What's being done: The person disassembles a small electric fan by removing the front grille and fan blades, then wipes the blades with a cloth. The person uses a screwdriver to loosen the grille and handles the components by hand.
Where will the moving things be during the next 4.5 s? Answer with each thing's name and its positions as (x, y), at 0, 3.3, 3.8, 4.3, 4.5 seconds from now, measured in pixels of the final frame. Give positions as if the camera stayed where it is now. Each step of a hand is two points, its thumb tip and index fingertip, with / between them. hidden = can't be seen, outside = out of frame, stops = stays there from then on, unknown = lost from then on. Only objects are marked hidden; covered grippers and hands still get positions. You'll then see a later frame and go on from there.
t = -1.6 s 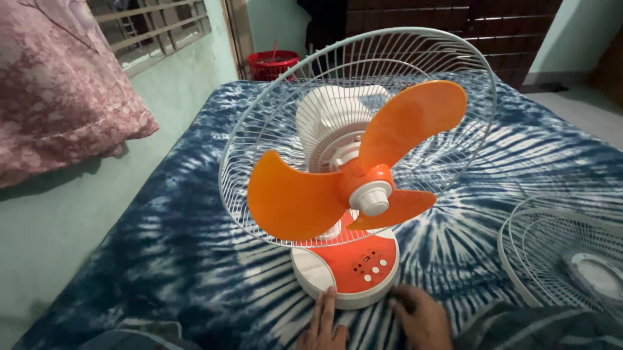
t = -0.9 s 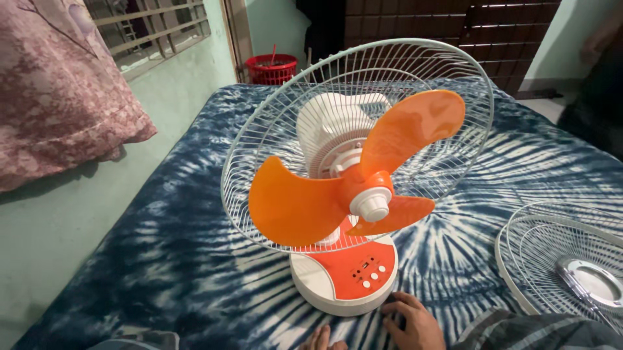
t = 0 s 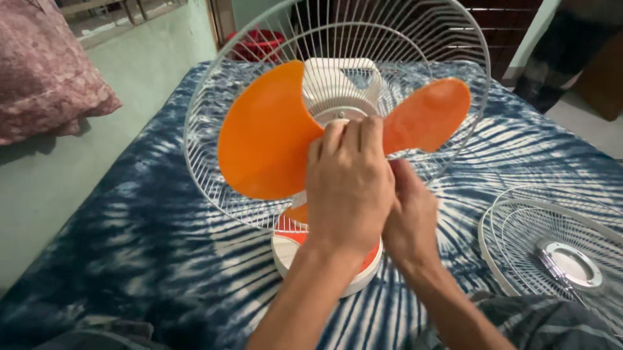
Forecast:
orange three-blade fan propeller: (336, 146) (344, 171) stops
white wiping cloth: hidden (396, 335) (422, 276) (472, 211) (471, 202)
left hand: (385, 153)/(377, 117) (299, 19)/(289, 28) unknown
right hand: (380, 171)/(385, 157) (442, 279)/(432, 263) (419, 276)/(403, 269) (463, 221)/(434, 206) (461, 209)/(433, 192)

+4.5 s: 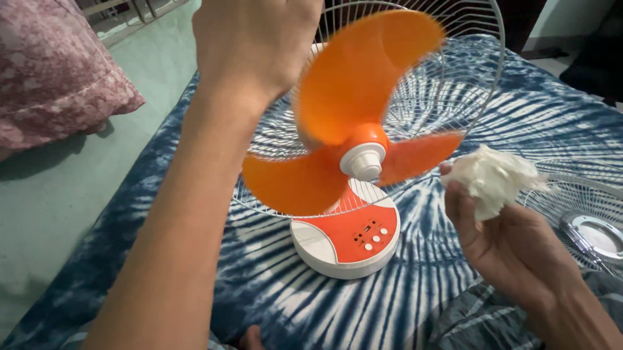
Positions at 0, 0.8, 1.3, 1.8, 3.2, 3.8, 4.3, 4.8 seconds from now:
white wiping cloth: (492, 179) (406, 111) (377, 108) (403, 141) (435, 170) (414, 141) (400, 121) (407, 156)
left hand: outside/(293, 11) (398, 109)/(383, 92) (305, 76)/(326, 91) (385, 113)/(393, 119) (373, 168)/(382, 161) (360, 101)/(360, 78) (348, 71)/(326, 40) (377, 132)/(353, 118)
right hand: (481, 187)/(451, 171) (455, 114)/(448, 97) (481, 104)/(457, 109) (458, 130)/(428, 136) (500, 143)/(456, 143) (386, 127)/(409, 114) (379, 145)/(381, 159) (385, 173)/(389, 164)

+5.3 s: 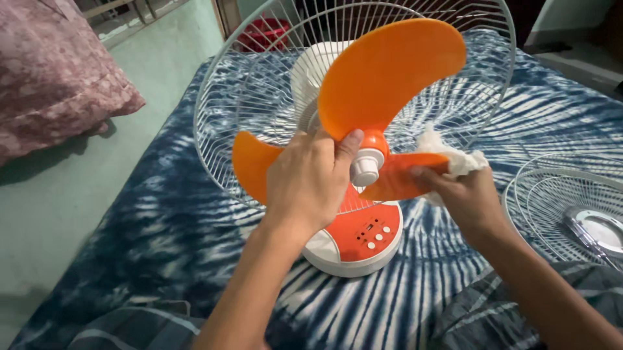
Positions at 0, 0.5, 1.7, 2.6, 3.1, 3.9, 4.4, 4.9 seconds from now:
white wiping cloth: (451, 158) (406, 131) (402, 136) (465, 189) (398, 134) (413, 38) (453, 40) (403, 130)
left hand: (357, 130)/(344, 136) (343, 132)/(341, 143) (349, 128)/(339, 131) (349, 124)/(336, 137) (358, 127)/(341, 150) (362, 135)/(343, 157) (360, 132)/(345, 146) (336, 134)/(341, 140)
right hand: (415, 173)/(413, 167) (401, 162)/(417, 155) (383, 169)/(387, 156) (461, 173)/(471, 168) (367, 157)/(382, 166) (403, 50)/(405, 48) (452, 48)/(463, 40) (418, 139)/(407, 134)

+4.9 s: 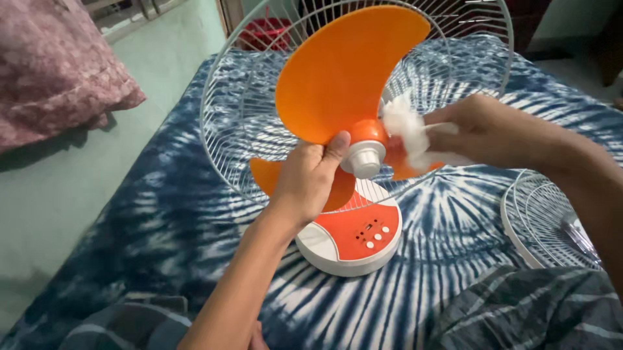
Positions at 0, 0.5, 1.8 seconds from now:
white wiping cloth: (409, 129) (394, 141) (355, 143)
right hand: (425, 138)/(413, 134) (394, 152)/(396, 141) (385, 177)/(368, 133)

